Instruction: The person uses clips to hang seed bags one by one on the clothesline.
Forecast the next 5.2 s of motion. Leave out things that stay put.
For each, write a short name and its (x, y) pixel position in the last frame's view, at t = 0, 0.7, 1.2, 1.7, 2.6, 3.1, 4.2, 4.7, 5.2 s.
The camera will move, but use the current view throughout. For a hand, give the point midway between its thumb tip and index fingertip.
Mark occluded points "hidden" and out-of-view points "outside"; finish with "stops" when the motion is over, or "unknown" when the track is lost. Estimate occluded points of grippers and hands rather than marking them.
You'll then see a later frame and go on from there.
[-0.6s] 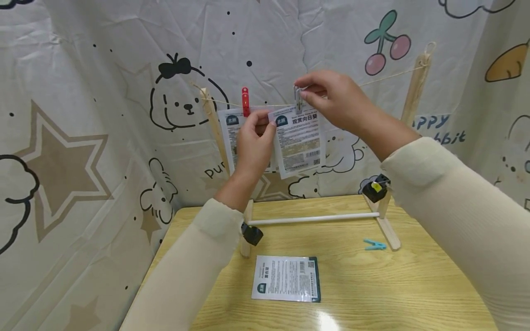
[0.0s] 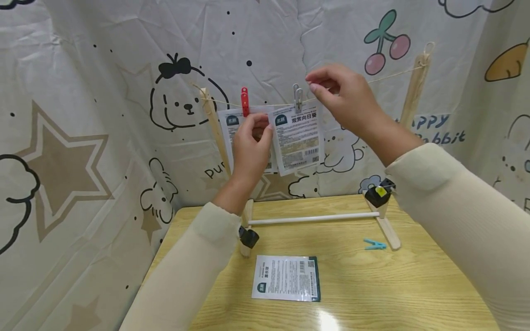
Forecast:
left hand: (270, 123) (267, 128) (268, 131) (270, 136) (272, 142) (272, 149) (270, 160) (272, 166) (272, 171)
right hand: (308, 87) (313, 96) (319, 105) (325, 115) (332, 129) (332, 136) (340, 147) (342, 151) (343, 156)

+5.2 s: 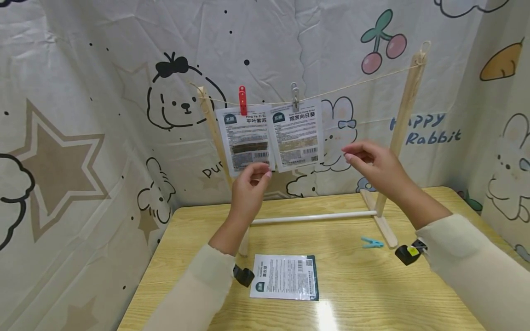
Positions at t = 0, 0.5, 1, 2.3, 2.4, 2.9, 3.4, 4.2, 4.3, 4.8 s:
left hand: (270, 170) (271, 174) (272, 178) (271, 188) (271, 189) (273, 196) (272, 200) (273, 207) (273, 209) (274, 214)
right hand: (341, 155) (342, 159) (343, 163) (346, 181) (346, 182) (348, 188) (347, 196) (348, 202) (348, 203) (350, 207)

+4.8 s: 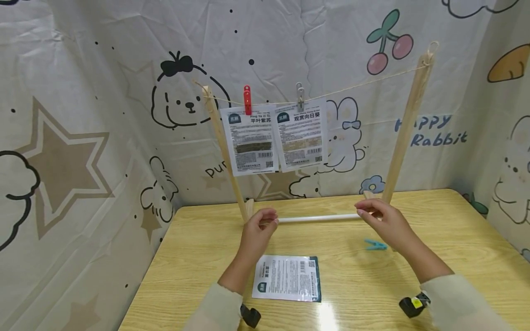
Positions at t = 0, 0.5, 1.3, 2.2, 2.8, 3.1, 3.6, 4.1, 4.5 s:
left hand: (277, 215) (278, 219) (279, 229) (278, 244) (275, 254) (271, 257) (271, 259) (272, 262) (267, 261)
right hand: (354, 208) (355, 213) (355, 223) (359, 234) (360, 238) stops

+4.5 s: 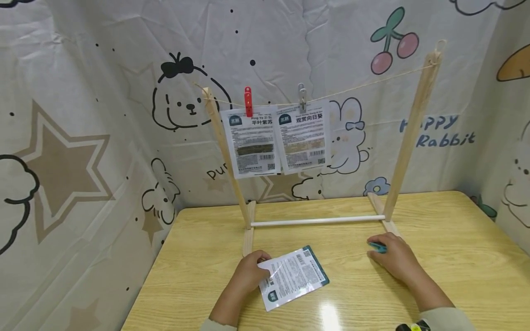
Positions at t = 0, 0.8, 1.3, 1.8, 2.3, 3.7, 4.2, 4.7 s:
white seed packet with teal bottom edge: (291, 278) (291, 270) (292, 266) (291, 261) (287, 256) (290, 259) (287, 258) (286, 255)
light blue clothespin: (378, 247) (378, 247) (377, 247) (378, 246) (378, 246) (377, 244) (372, 237) (370, 231)
left hand: (269, 265) (269, 257) (270, 257) (269, 247) (264, 247) (263, 238) stops
right hand: (364, 244) (363, 244) (363, 244) (364, 244) (363, 243) (363, 238) (360, 231) (362, 227)

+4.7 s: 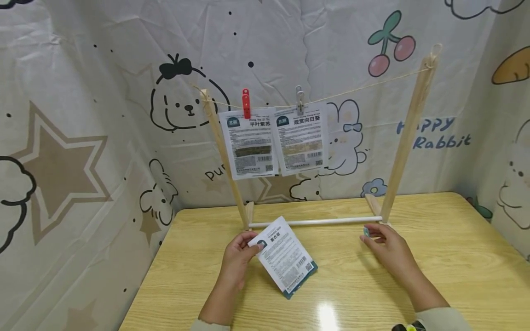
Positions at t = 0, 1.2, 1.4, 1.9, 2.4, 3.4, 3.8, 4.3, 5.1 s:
white seed packet with teal bottom edge: (283, 257) (283, 259) (285, 259) (292, 263) (293, 258) (299, 248) (303, 245) (307, 241) (310, 235)
light blue clothespin: (367, 233) (364, 232) (364, 231) (363, 230) (366, 229) (367, 227) (367, 225) (368, 221) (368, 216)
left hand: (261, 238) (265, 240) (267, 241) (273, 243) (275, 238) (279, 232) (283, 229) (287, 226) (289, 219)
right hand: (359, 228) (358, 226) (358, 226) (358, 225) (362, 223) (363, 221) (363, 218) (363, 214) (364, 209)

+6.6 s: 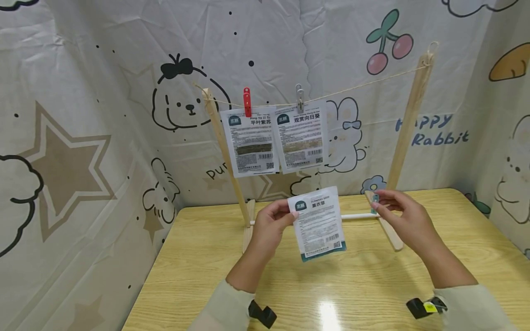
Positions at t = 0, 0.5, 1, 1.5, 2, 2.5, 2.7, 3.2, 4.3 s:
white seed packet with teal bottom edge: (317, 223) (319, 219) (321, 216) (321, 214) (322, 210) (321, 205) (322, 203) (323, 201) (328, 187)
light blue clothespin: (375, 203) (377, 199) (378, 198) (379, 196) (380, 193) (382, 189) (382, 187) (384, 185) (384, 180)
left hand: (296, 208) (298, 205) (299, 203) (301, 199) (301, 195) (301, 190) (302, 189) (302, 186) (306, 174)
right hand: (371, 198) (371, 195) (374, 193) (374, 190) (376, 188) (378, 186) (378, 184) (379, 182) (379, 177)

